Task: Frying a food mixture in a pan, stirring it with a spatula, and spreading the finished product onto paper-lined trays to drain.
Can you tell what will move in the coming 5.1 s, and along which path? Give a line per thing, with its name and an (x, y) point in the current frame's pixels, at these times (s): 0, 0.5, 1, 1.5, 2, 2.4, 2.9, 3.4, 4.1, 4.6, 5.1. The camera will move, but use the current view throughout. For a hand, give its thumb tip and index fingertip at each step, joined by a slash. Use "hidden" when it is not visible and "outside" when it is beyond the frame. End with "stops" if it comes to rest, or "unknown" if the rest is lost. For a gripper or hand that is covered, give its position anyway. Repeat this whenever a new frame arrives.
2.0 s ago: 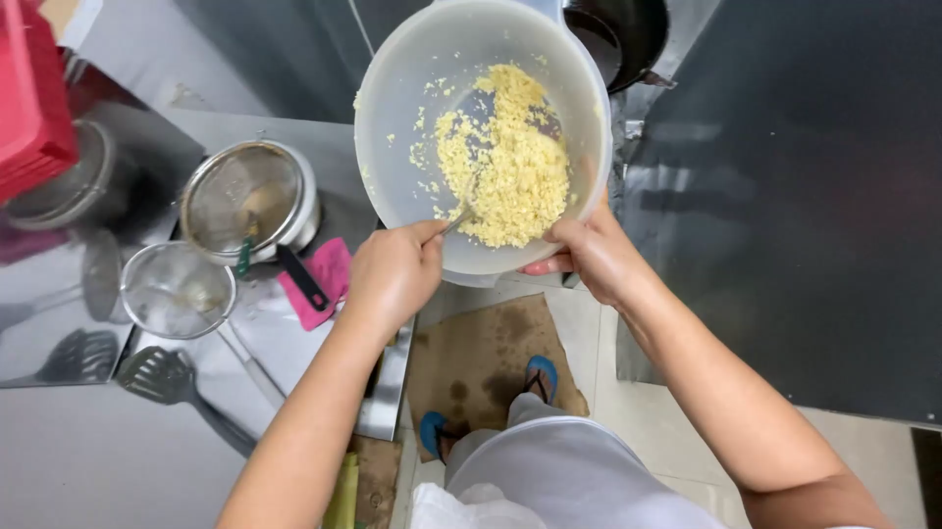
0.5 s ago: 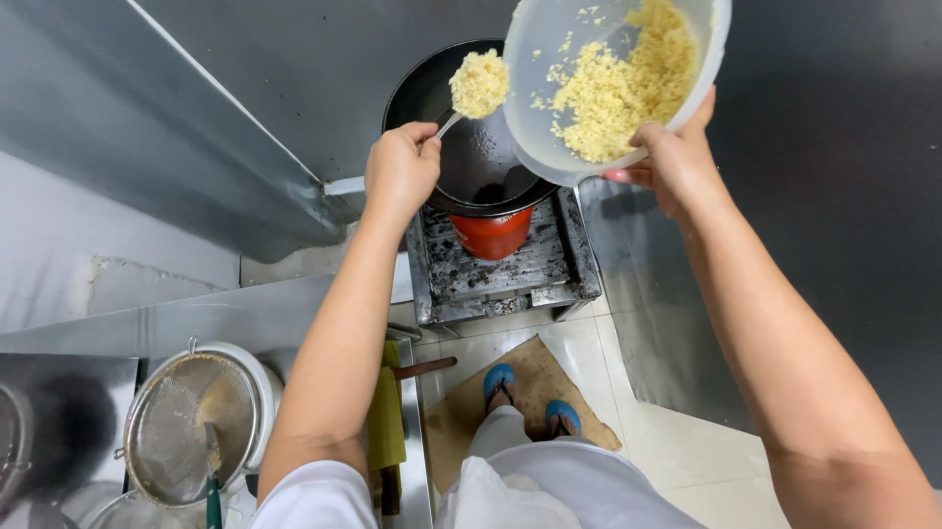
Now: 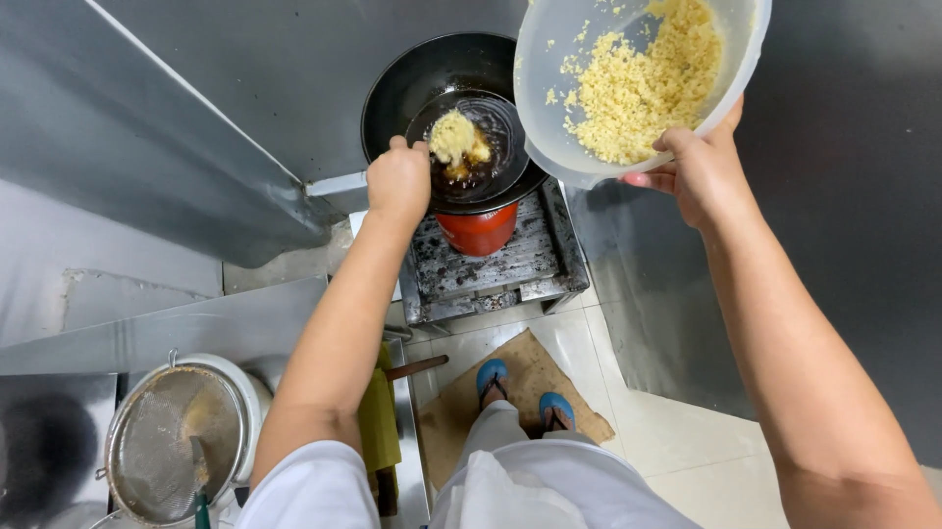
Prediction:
translucent plastic bowl: (642, 73) (613, 69) (522, 58) (477, 34) (451, 33) (433, 27) (427, 27) (439, 20) (526, 22) (552, 31) (515, 31)
metal spoon: (439, 145) (447, 69) (539, 38) (479, 44) (415, 19) hidden hidden hidden (462, 12) (526, 85) (516, 53)
left hand: (409, 172)/(415, 161) (412, 121)/(426, 99) (476, 94)/(509, 66) (425, 81)/(455, 59) (396, 80)/(401, 43) (423, 91)/(443, 53) (409, 121)/(426, 67) (391, 120)/(414, 66) (431, 114)/(440, 69) (481, 138)/(500, 115) (455, 98)/(480, 83)
right hand: (662, 145)/(715, 78) (644, 151)/(697, 79) (583, 147)/(620, 67) (554, 109)/(600, 8) (545, 110)/(561, 6) (537, 99)/(530, 1) (545, 101)/outside (561, 95)/outside (579, 101)/(620, 28) (579, 132)/(616, 100) (569, 137)/(610, 87)

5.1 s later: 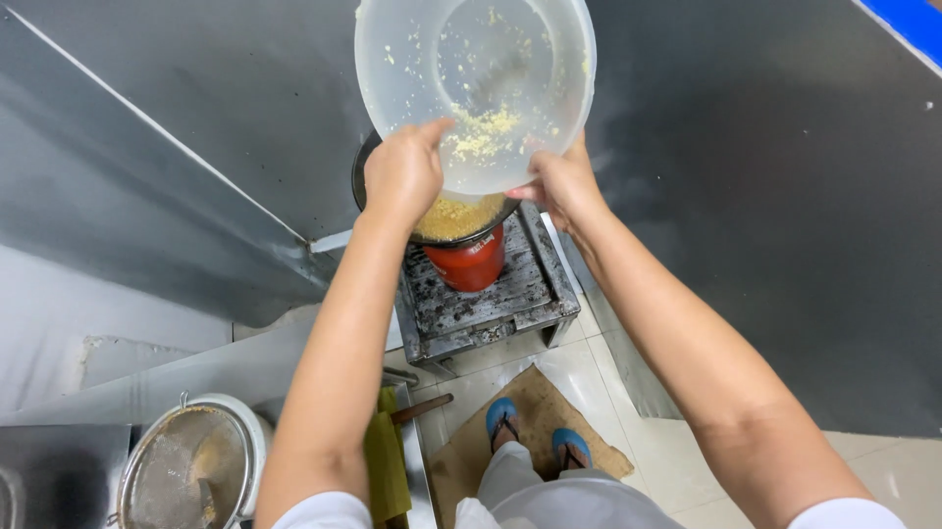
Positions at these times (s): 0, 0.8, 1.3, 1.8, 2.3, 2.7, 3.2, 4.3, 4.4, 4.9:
translucent plastic bowl: (475, 82) (441, 83) (428, 81) (424, 84) (447, 80) (489, 79) (491, 80) (459, 91) (447, 90) (434, 89)
metal spoon: (478, 100) (459, 88) (427, 112) (401, 162) (407, 192) (404, 143) (462, 141) (454, 78) (453, 79) (438, 113)
left hand: (431, 141)/(452, 127) (402, 132)/(431, 108) (396, 159)/(413, 138) (366, 204)/(385, 180) (377, 227)/(394, 202) (377, 195)/(389, 174) (426, 176)/(444, 169) (414, 123)/(431, 110) (422, 134)/(436, 113) (407, 162)/(422, 150)
right hand: (531, 163)/(563, 120) (515, 167)/(539, 90) (509, 143)/(536, 64) (514, 132)/(516, 47) (528, 129)/(535, 42) (542, 141)/(568, 76) (531, 160)/(571, 117) (513, 176)/(529, 129) (512, 171)/(544, 94) (507, 160)/(528, 99)

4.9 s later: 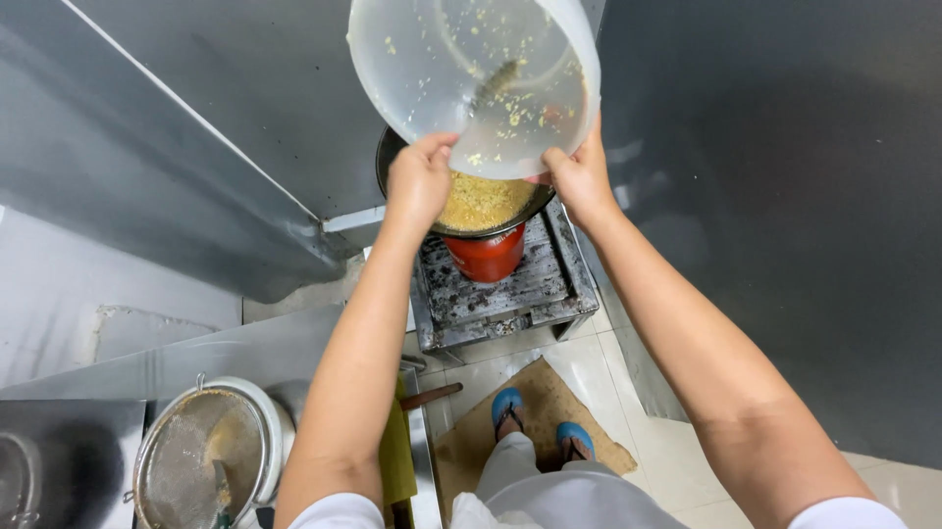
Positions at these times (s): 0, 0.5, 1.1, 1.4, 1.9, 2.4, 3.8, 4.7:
translucent plastic bowl: (475, 73) (480, 66) (490, 75) (510, 75) (495, 82) (495, 77) (504, 80) (520, 77)
metal spoon: (478, 100) (464, 124) (464, 152) (446, 175) (475, 128) (474, 149) (438, 185) (438, 198)
left hand: (442, 151)/(457, 138) (421, 163)/(438, 145) (432, 193)/(445, 173) (415, 213)/(429, 196) (452, 179)/(465, 159) (447, 201)/(461, 177) (406, 235)/(418, 206) (417, 234)/(431, 222)
right hand: (547, 154)/(574, 89) (553, 134)/(575, 71) (570, 141)/(604, 53) (589, 141)/(623, 50) (570, 150)/(597, 73) (567, 151)/(594, 73) (567, 160)/(607, 78) (581, 159)/(634, 83)

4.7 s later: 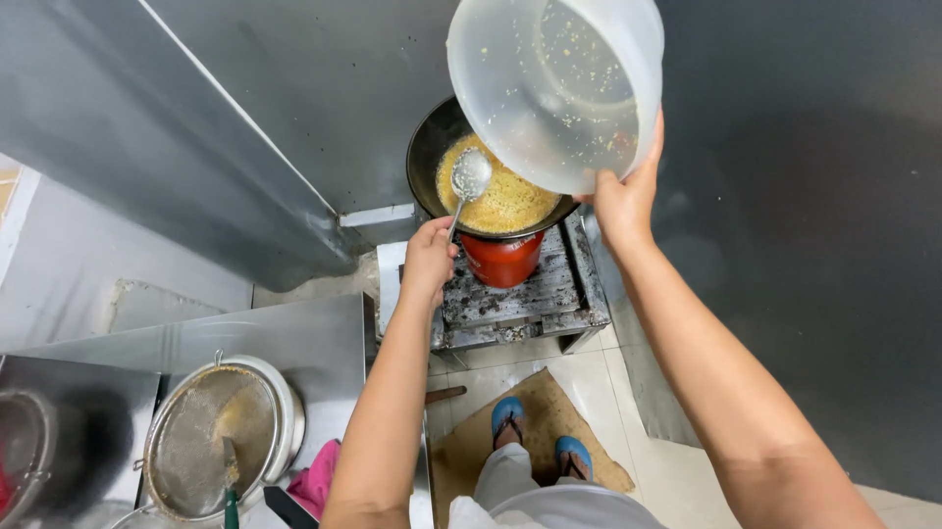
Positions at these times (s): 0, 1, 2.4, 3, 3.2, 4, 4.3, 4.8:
translucent plastic bowl: (556, 85) (520, 110) (607, 103) (450, 411) outside outside outside outside
metal spoon: (462, 198) (466, 198) (484, 152) outside outside outside outside outside
dark slotted spatula: hidden hidden hidden outside outside outside outside (259, 526)
left hand: (439, 232)/(453, 222) (448, 216)/(457, 204) (472, 212)/(480, 186) outside outside outside outside outside
right hand: (610, 169)/(668, 98) (573, 195)/(608, 136) (589, 179)/(642, 163) (541, 391)/(508, 361) (476, 513)/(436, 474) outside outside (528, 513)/(526, 478)

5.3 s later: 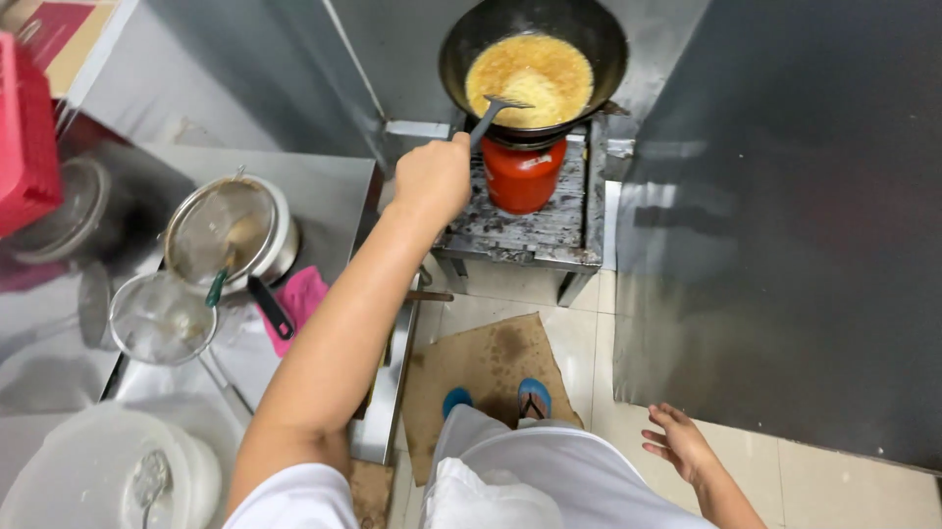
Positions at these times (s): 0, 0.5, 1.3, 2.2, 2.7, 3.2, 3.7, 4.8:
dark slotted spatula: (484, 122) (500, 95) (501, 84) (500, 105) (507, 93) (502, 86) (491, 75) (470, 104)
left hand: (444, 173)/(456, 159) (463, 131)/(477, 122) (455, 122)/(473, 112) (450, 141)/(466, 141) (467, 131)/(484, 123) (465, 124)/(481, 118) (447, 111)/(469, 109) (442, 143)/(447, 143)
right hand: (653, 407)/(662, 407) (661, 450)/(665, 456) (598, 445)/(608, 452) (593, 465)/(605, 475) (592, 451)/(603, 459) (587, 451)/(596, 459) (583, 451)/(593, 459) (564, 242)/(564, 249)

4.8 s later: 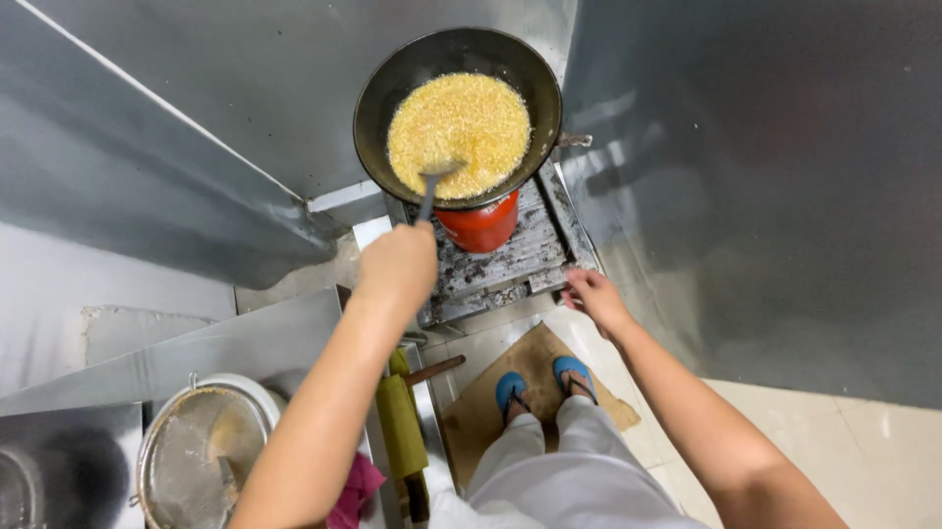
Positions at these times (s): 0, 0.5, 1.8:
dark slotted spatula: (428, 195) (421, 152) (430, 182)
left hand: (418, 249)/(420, 243) (413, 218)/(414, 206) (417, 236)/(421, 235)
right hand: (567, 272)/(567, 277) (504, 195)/(506, 191) (587, 313)/(591, 308)

